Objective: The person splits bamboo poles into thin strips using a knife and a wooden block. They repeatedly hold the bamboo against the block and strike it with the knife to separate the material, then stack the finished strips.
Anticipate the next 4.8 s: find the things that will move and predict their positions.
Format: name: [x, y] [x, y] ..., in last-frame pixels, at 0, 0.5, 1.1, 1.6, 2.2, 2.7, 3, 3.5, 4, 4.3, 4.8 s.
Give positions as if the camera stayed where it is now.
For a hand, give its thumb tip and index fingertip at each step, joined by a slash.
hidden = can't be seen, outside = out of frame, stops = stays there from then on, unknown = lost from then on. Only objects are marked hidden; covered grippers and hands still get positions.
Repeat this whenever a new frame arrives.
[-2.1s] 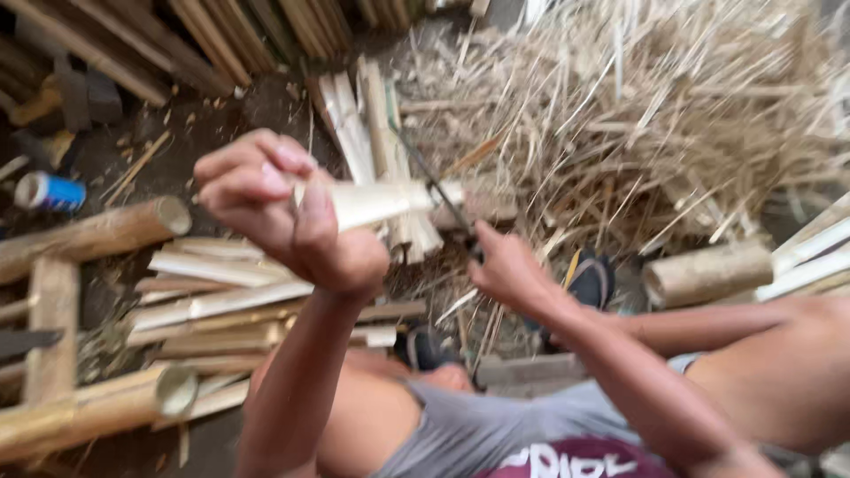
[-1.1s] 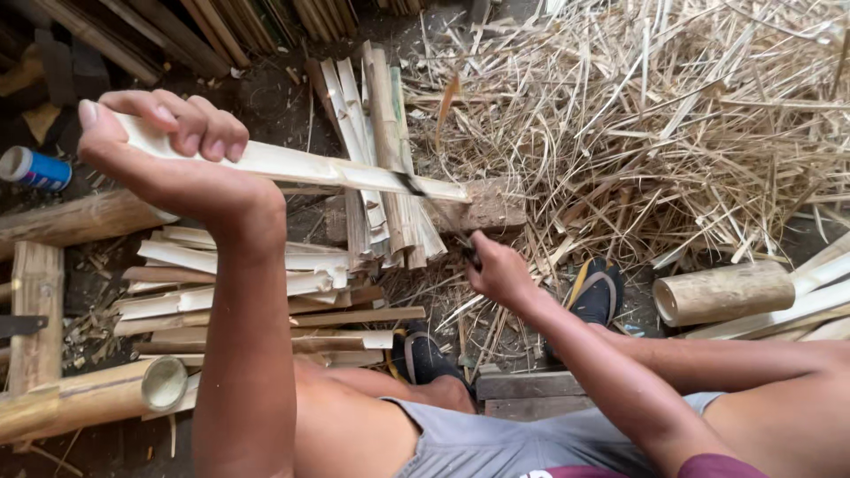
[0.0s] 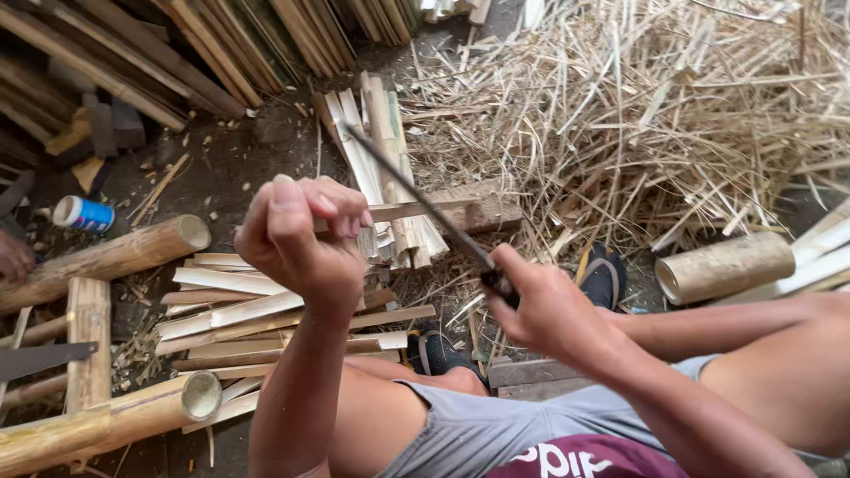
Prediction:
long pale bamboo strip: [392, 211] [384, 209] [332, 200] [330, 211] [350, 214] [321, 203] [333, 194] [358, 195] [364, 190] [339, 189] [314, 182]
long dark-bladed knife: [436, 215] [426, 208] [370, 218] [447, 216] [446, 232] [491, 212] [493, 221] [405, 203] [382, 202] [479, 232] [477, 220]
left hand: [288, 189]/[324, 214] [257, 181]/[297, 207] [164, 183]/[219, 209] [129, 189]/[185, 208] [178, 197]/[238, 218] [119, 181]/[172, 196] [195, 189]/[229, 167] [293, 194]/[289, 186] [293, 193]/[282, 186] [237, 178]/[238, 166] [201, 173]/[203, 176]
right hand: [494, 295]/[503, 275] [473, 300]/[485, 275] [458, 292]/[455, 269] [484, 277]/[486, 265] [475, 272]/[475, 257] [507, 261]/[515, 251] [507, 263]/[512, 251] [457, 294]/[468, 281] [475, 287]/[481, 273] [503, 270]/[504, 258] [501, 259]/[502, 248]

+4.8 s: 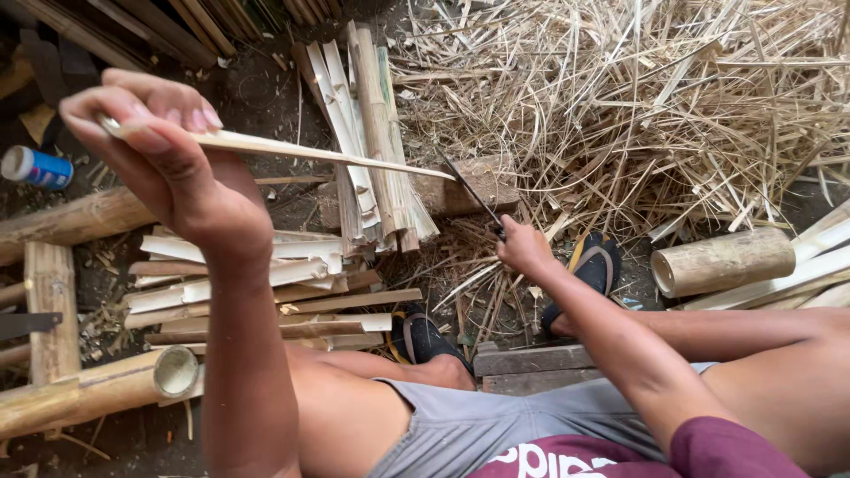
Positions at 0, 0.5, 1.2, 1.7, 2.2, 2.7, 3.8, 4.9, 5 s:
long pale bamboo strip: [305, 151] [376, 174] [346, 171] [308, 148] [297, 142] [356, 223] [349, 171] [318, 170] [317, 173]
long dark-bladed knife: [475, 199] [429, 172] [407, 170] [421, 176] [445, 184] [530, 196] [459, 216] [492, 202] [488, 189]
left hand: [167, 133]/[172, 136] [317, 161]/[280, 166] [274, 146]/[248, 156] [169, 108]/[175, 124] [126, 89]/[148, 113] [386, 153]/[412, 178] [234, 123]/[258, 148] [189, 136]/[235, 172] [186, 133]/[229, 169]
right hand: [499, 241]/[500, 230] [463, 270]/[476, 255] [464, 281]/[474, 267] [470, 252]/[473, 244] [485, 250]/[486, 238] [533, 232]/[542, 212] [482, 275]/[485, 258] [505, 241]/[508, 230] [506, 238]/[510, 226]

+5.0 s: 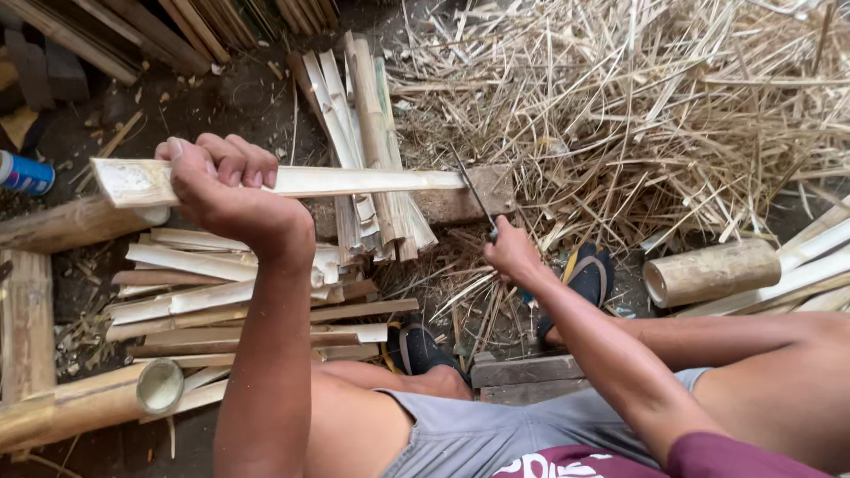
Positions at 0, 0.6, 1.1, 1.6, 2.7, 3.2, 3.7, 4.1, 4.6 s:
long pale bamboo strip: [308, 182] [307, 194] [310, 181] [311, 165] [308, 168] [306, 158] [286, 139] [334, 124] [328, 115]
long dark-bladed knife: [477, 197] [395, 228] [404, 212] [489, 204] [485, 213] [487, 205] [486, 203] [463, 180] [488, 201]
left hand: [171, 142]/[216, 178] [194, 156]/[215, 181] [167, 160]/[220, 171] [196, 148]/[250, 142] [195, 101]/[221, 152] [227, 116]/[230, 92] [248, 92]/[244, 112] [286, 74]/[249, 56] [266, 48]/[235, 40]
right hand: [495, 245]/[498, 233] [443, 268]/[446, 254] [458, 258]/[463, 253] [496, 248]/[504, 234] [490, 248]/[502, 233] [505, 254]/[510, 242] [502, 246]/[502, 225] [476, 246]/[481, 230] [501, 247]/[500, 223]

